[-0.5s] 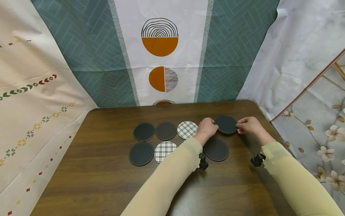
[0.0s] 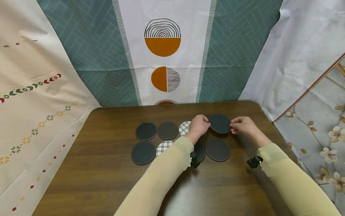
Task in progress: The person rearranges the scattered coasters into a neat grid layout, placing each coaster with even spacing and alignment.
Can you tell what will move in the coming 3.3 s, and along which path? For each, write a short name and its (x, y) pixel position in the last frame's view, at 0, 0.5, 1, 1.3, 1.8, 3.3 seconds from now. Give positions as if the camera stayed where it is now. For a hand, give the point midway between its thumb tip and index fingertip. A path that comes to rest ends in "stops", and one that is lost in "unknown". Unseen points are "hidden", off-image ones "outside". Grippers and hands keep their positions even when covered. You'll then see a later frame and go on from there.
round black coaster: (220, 124) (213, 125) (213, 127) stops
left hand: (208, 123) (201, 126) (200, 127) stops
right hand: (230, 124) (223, 126) (221, 128) stops

